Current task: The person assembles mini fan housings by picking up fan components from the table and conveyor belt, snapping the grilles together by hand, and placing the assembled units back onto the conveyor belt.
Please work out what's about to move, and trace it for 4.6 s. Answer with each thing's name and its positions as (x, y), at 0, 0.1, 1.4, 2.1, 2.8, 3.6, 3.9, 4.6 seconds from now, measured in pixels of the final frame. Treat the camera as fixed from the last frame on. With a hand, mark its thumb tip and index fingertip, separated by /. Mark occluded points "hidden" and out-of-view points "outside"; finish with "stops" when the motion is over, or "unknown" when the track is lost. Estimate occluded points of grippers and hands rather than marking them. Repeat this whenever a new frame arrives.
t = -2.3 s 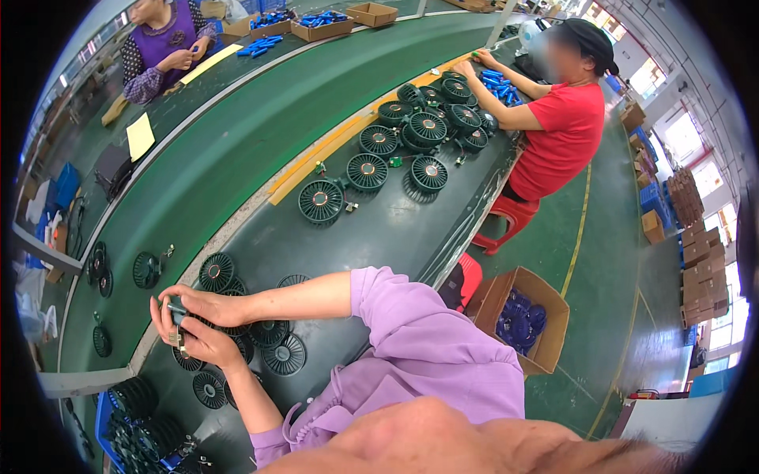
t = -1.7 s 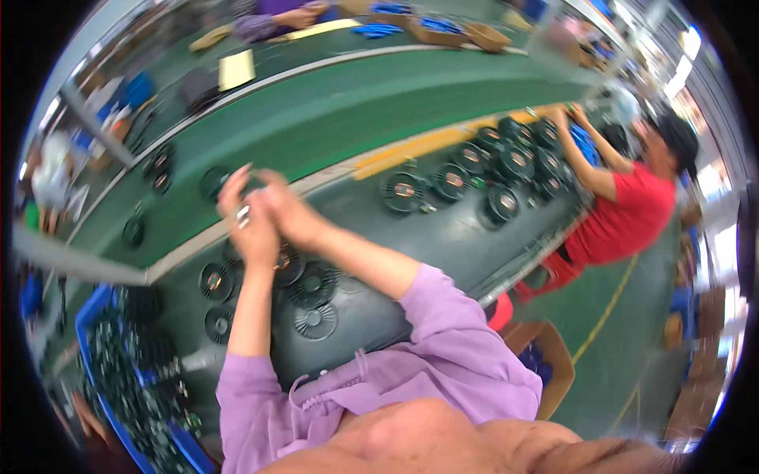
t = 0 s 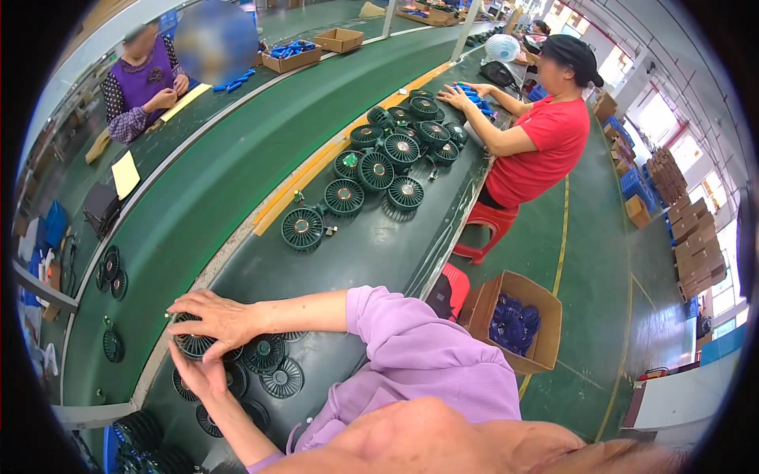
green mini fan head: (194, 335) (197, 337) (435, 166) (434, 186) stops
green mini fan housing with blades: (113, 345) (113, 345) (113, 345) (126, 311) (126, 336) (129, 335) (131, 336) (117, 352)
green mini fan housing with blades: hidden hidden (100, 393) (100, 393) (100, 393) (100, 393) (100, 393) (127, 369)
bunch of green fan grilles: (111, 273) (111, 273) (111, 273) (111, 273) (132, 240) (143, 297) (159, 288) (176, 288)
left hand: (166, 342)/(176, 319) (171, 344)/(180, 323) (187, 335)/(183, 326) (131, 310)/(120, 311) (130, 337)/(127, 336) (128, 336)/(124, 334) (128, 338)/(124, 334) (113, 359)/(110, 359)
right hand: (213, 363)/(175, 328) (215, 368)/(176, 333) (424, 164)/(438, 150) (269, 182)/(268, 166) (142, 230)/(134, 211) (186, 267)/(170, 258) (196, 269)/(178, 254) (213, 252)/(217, 244)

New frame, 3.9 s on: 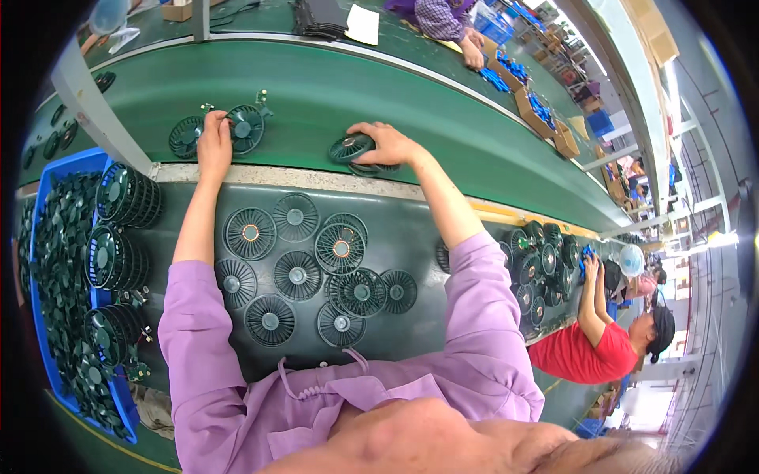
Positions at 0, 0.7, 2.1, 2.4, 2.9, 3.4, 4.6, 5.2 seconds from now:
green mini fan housing with blades: (243, 128) (204, 117) (339, 225) (320, 236) (316, 266) (516, 226) hidden hidden
green mini fan housing with blades: (186, 136) (203, 140) (194, 227) (194, 227) (194, 227) (194, 227) (207, 232) (272, 206)
bunch of green fan grilles: (359, 152) (390, 181) hidden hidden hidden hidden hidden hidden
round green fan grille: hidden hidden (386, 199) (386, 199) (386, 199) (386, 199) (378, 200) (340, 205)
left hand: (224, 120)/(223, 113) (184, 113)/(181, 109) (287, 167)/(314, 160) (285, 171)/(308, 160) (333, 211)/(316, 192) (336, 198)/(335, 174) (196, 215)/(192, 206) (246, 176)/(264, 165)
right hand: (356, 162)/(351, 132) (388, 173)/(390, 169) (309, 238)/(334, 172) (307, 234)/(315, 180) (362, 213)/(335, 176) (470, 210)/(495, 191) (368, 209)/(374, 182) (347, 195)/(349, 166)

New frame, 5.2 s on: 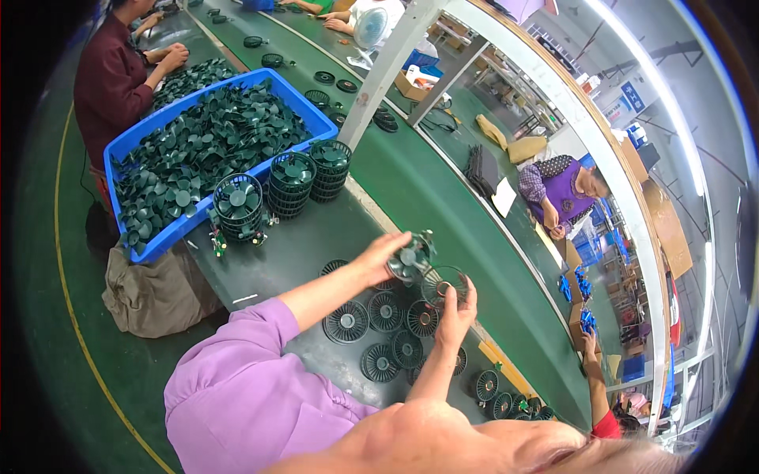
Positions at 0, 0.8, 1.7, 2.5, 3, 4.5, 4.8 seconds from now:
green mini fan housing with blades: (409, 258) (421, 274) (495, 345) (535, 445) hidden hidden hidden
round green fan grille: (444, 288) (429, 277) (499, 348) (536, 447) hidden hidden hidden
left hand: (404, 232)/(414, 236) (421, 272)/(422, 261) (424, 326)/(431, 321) (406, 330)/(416, 327) (346, 369)/(373, 348) (375, 342)/(382, 336) (371, 341)/(379, 336)
right hand: (447, 288)/(458, 273) (425, 297)/(440, 264) (483, 344)/(508, 338) (535, 432)/(544, 438) (472, 360)/(488, 348) (430, 334)/(446, 319) (426, 334)/(443, 319)

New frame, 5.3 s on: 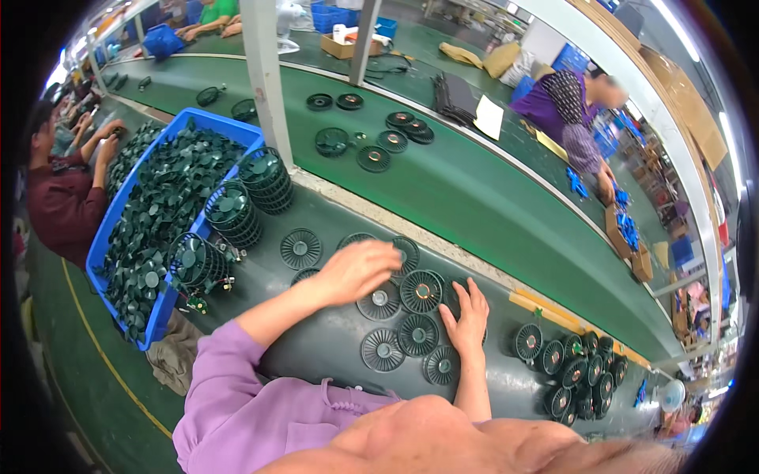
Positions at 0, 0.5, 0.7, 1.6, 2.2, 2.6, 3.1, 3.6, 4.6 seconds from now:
round green fan grille: (457, 296) (457, 296) (457, 296) (448, 273) (444, 254) (439, 261) (477, 278) (602, 438) hidden
green mini fan housing with blades: (331, 142) (345, 147) (356, 163) (437, 273) (434, 255) (431, 261) (477, 275) (602, 438) hidden
left hand: (387, 276)/(396, 265) (341, 145)/(345, 135) (351, 150)/(346, 143) (437, 234)/(452, 237) (449, 251)/(452, 225) (451, 259)/(449, 244) (449, 268)/(453, 240) (454, 288)/(462, 280) (373, 266)/(378, 260)
right hand: (442, 308)/(458, 285) (439, 309)/(456, 288) (445, 309)/(461, 290) (458, 270)/(466, 240) (454, 286)/(462, 243) (443, 286)/(456, 247) (454, 283)/(480, 251) (609, 426)/(605, 443) (502, 215)/(526, 198)

